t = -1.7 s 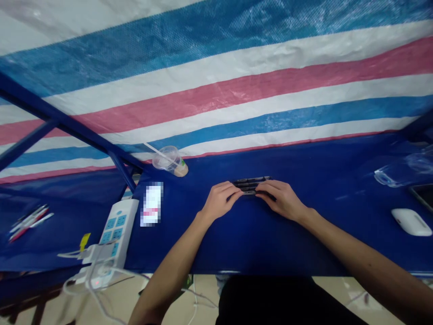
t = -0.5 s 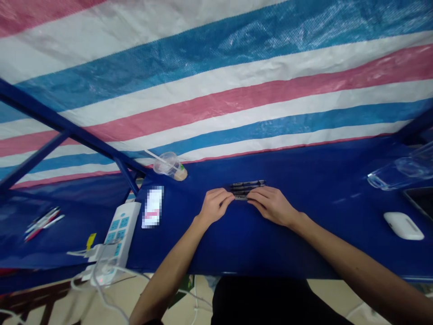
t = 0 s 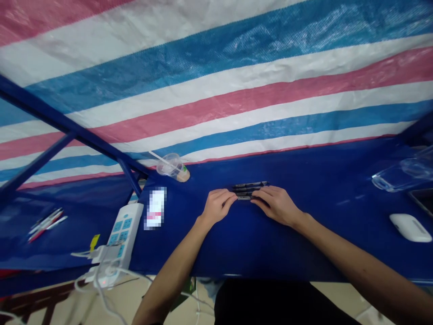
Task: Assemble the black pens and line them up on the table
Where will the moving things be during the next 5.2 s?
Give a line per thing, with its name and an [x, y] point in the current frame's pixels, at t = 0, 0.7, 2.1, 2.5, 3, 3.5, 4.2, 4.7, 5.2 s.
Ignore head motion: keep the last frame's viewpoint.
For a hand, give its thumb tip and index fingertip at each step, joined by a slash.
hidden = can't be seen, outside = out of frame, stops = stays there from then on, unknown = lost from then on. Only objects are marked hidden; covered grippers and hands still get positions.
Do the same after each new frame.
black pen: [244, 198] [243, 197] [244, 194] [246, 193] [245, 190] [245, 193] [246, 190] [249, 190] [249, 188]
left hand: [236, 198]/[237, 199] [236, 196]/[236, 198] [233, 192]/[235, 192] [234, 193]/[236, 193] [232, 191]/[234, 191] [233, 194]/[235, 192] [236, 193]/[236, 191] [239, 196]/[240, 193] [236, 191]/[235, 188]
right hand: [253, 202]/[252, 197] [251, 202]/[251, 199] [255, 195]/[254, 193] [256, 194]/[254, 192] [257, 192]/[257, 189] [258, 194]/[254, 191] [272, 176]/[255, 183] [270, 177]/[263, 189] [266, 190]/[258, 186]

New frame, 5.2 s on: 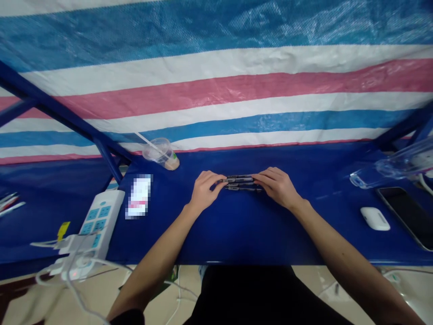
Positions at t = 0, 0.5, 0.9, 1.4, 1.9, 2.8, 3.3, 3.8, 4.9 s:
black pen: [241, 180] [247, 167] [244, 172] [243, 171] [244, 175] [242, 170] [239, 170] [239, 171] [244, 174]
left hand: [227, 182]/[226, 179] [232, 189]/[233, 182] [239, 193]/[243, 173] [238, 192]/[243, 177] [239, 190]/[244, 179] [239, 194]/[239, 190] [236, 192]/[235, 190] stops
right hand: [257, 183]/[250, 179] [260, 166]/[258, 168] [297, 152]/[273, 154] [303, 154]/[285, 156] [296, 152]/[275, 162] [282, 156]/[271, 166] [255, 176]/[248, 169] [253, 176]/[249, 170] [258, 169]/[252, 168]

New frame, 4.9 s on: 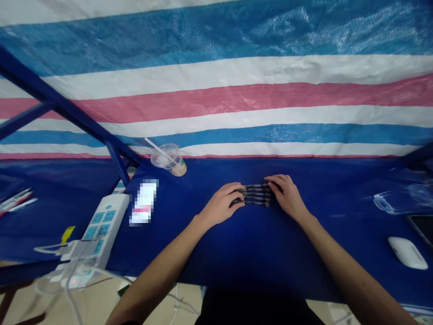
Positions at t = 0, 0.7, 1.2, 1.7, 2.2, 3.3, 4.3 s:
right hand: [270, 183]/[264, 180] [280, 182]/[266, 172] [254, 209]/[251, 200] [258, 201]/[256, 202] [259, 204]/[253, 204] [259, 203]/[254, 198] [258, 205]/[252, 200]

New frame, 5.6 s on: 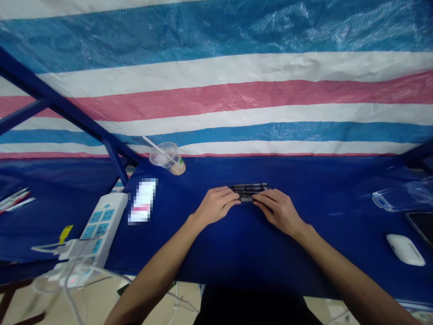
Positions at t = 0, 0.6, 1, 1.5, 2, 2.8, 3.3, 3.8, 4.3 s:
black pen: [247, 200] [247, 200] [248, 200] [247, 201] [246, 201] [247, 200] [247, 194] [247, 188] [248, 192]
left hand: [240, 202]/[240, 200] [239, 201]/[240, 200] [240, 202]/[241, 200] [241, 204]/[241, 202] [240, 202]/[241, 202] [240, 203]/[244, 197] [235, 196]/[239, 193] [229, 189]/[233, 186] [233, 194]/[237, 189]
right hand: [257, 203]/[251, 198] [257, 204]/[252, 199] [258, 203]/[252, 198] [257, 204]/[251, 199] [257, 204]/[251, 200] [258, 204]/[252, 200] [263, 196]/[256, 194] [267, 192]/[261, 190] [263, 196]/[257, 192]

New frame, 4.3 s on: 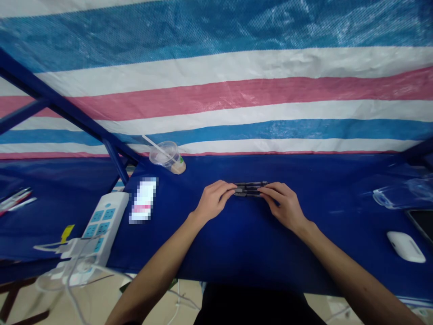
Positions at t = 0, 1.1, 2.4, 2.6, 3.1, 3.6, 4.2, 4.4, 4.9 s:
left hand: [233, 192]/[237, 188] [239, 195]/[239, 199] [241, 198]/[241, 193] [241, 195]/[241, 198] [240, 196]/[237, 201] [229, 187]/[228, 195] [235, 193]/[233, 201] [234, 192]/[233, 198] [231, 186]/[230, 185]
right hand: [263, 194]/[257, 190] [256, 198]/[253, 197] [256, 196]/[252, 194] [256, 196]/[253, 196] [251, 200]/[252, 200] [265, 188]/[260, 189] [277, 185]/[273, 197] [276, 185]/[273, 196] [261, 187]/[259, 185]

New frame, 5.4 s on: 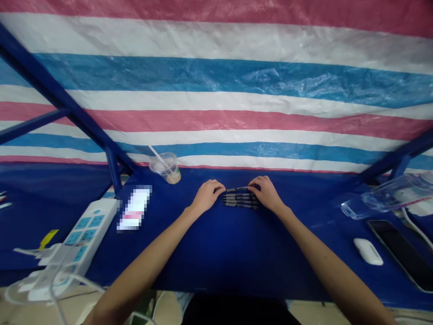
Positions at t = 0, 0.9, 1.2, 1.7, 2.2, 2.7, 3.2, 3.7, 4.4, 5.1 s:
left hand: [226, 188]/[226, 191] [232, 207]/[234, 194] [231, 208]/[234, 193] [232, 210]/[232, 205] [232, 204]/[235, 201] [233, 207]/[232, 212] [230, 202]/[233, 202] [233, 204]/[233, 204] [235, 207]/[235, 200] [234, 203]/[234, 204]
right hand: [249, 186]/[248, 187] [248, 201]/[247, 188] [246, 208]/[247, 205] [246, 206]/[244, 207] [242, 207]/[239, 202] [242, 207]/[241, 209] [250, 202]/[242, 200] [251, 206]/[240, 200] [248, 205]/[243, 203] [248, 206]/[244, 203]

